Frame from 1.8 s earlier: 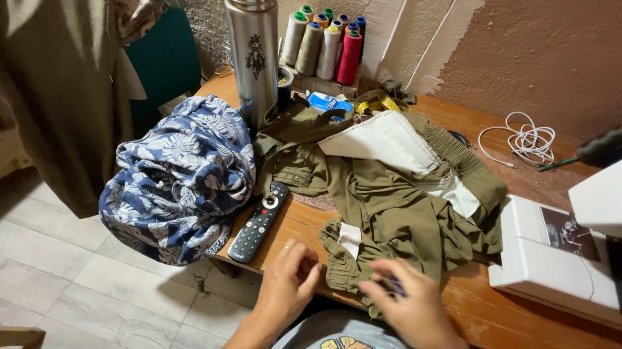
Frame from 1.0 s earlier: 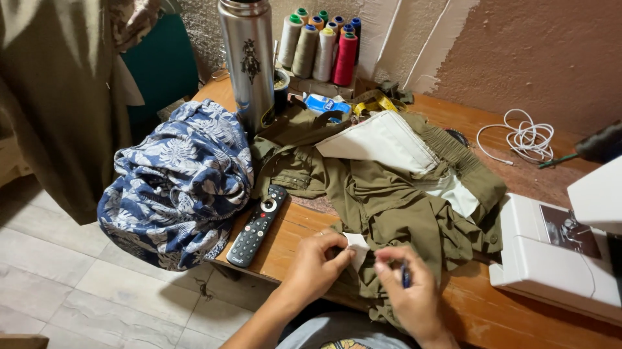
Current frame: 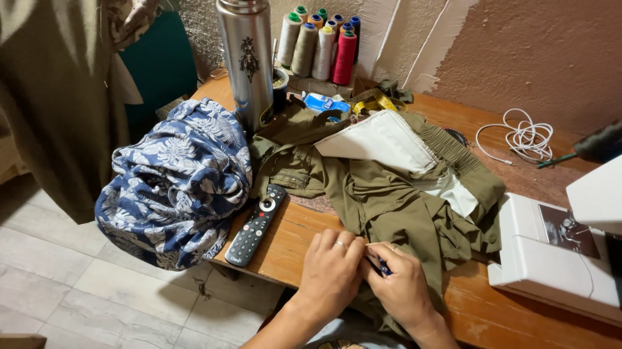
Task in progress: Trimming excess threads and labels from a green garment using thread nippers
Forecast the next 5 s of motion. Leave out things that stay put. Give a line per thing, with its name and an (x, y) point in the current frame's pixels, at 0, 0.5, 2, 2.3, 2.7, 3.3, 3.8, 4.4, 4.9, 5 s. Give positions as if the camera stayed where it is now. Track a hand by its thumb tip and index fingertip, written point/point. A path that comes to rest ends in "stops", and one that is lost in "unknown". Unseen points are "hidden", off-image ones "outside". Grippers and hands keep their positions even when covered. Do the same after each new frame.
blue thread nippers: (384, 269) (396, 276) (375, 286) (375, 286) (375, 287) (375, 286) (385, 270) (375, 278) (378, 274) (379, 273)
left hand: (357, 261)/(361, 242) (353, 259)/(357, 253) (355, 258)/(360, 257) (355, 258)/(362, 258) (354, 258)/(361, 259) (355, 257)/(360, 258) (353, 263)/(346, 263) (348, 270)/(342, 271) (348, 264)/(349, 268) (351, 261)/(349, 271)
right hand: (362, 257)/(362, 251) (395, 250)/(369, 255) (363, 258)/(358, 283) (361, 258)/(359, 284) (361, 258)/(360, 284) (362, 258)/(362, 284) (359, 261)/(362, 265) (358, 269)/(357, 271) (360, 263)/(365, 272) (362, 261)/(364, 269)

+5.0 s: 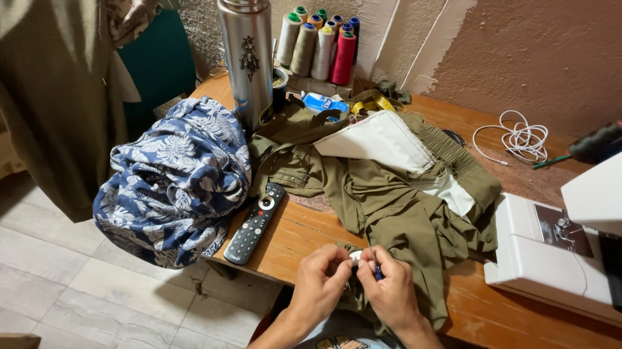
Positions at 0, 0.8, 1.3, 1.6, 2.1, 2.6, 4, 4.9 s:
blue thread nippers: (378, 273) (377, 291) (377, 290) (377, 291) (377, 291) (376, 291) (384, 277) (378, 279)
left hand: (350, 261)/(348, 270) (352, 259)/(350, 263) (352, 262)/(353, 265) (352, 264)/(354, 265) (350, 261)/(351, 266) (352, 260)/(351, 266) (347, 270)/(347, 271) (348, 274)/(349, 283)
right hand: (361, 261)/(363, 269) (364, 264)/(359, 289) (365, 265)/(361, 289) (365, 265)/(362, 290) (364, 267)/(362, 289) (364, 266)/(360, 290) (360, 271)/(359, 267) (361, 270)/(362, 276)

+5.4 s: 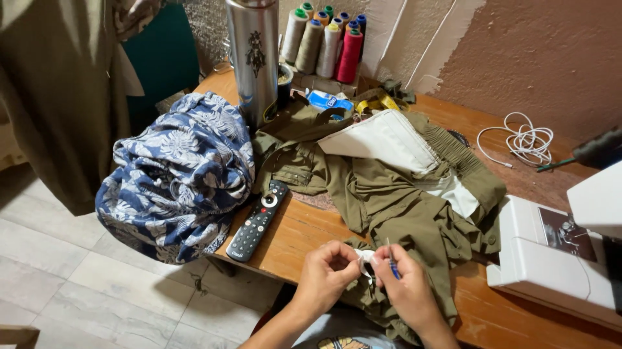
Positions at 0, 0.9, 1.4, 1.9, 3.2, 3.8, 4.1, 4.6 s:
blue thread nippers: (394, 269) (394, 299) (393, 300) (393, 303) (396, 307) (393, 302) stops
left hand: (361, 263)/(355, 266) (367, 269)/(365, 269) (367, 273)/(363, 273) stops
right hand: (373, 259)/(375, 266) (383, 275)/(377, 300) (382, 275)/(378, 299) (377, 276)/(379, 302) (385, 283)/(379, 306) (382, 278)/(378, 302) stops

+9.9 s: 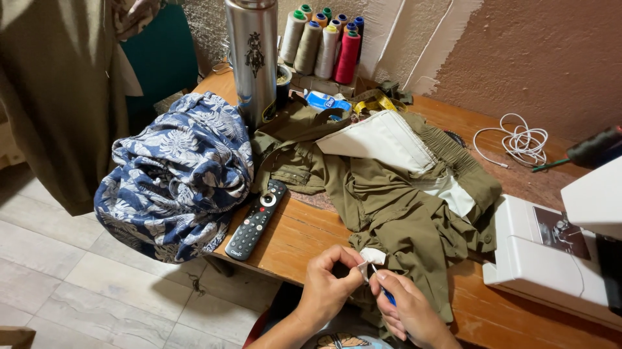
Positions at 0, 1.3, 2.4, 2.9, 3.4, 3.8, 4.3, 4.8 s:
right hand: (377, 271)/(375, 293) (374, 275)/(374, 296) (389, 265)/(381, 289) (374, 274)/(373, 297) (375, 272)/(373, 294) (373, 273)/(374, 295) (376, 271)/(373, 294) (382, 267)/(376, 289)

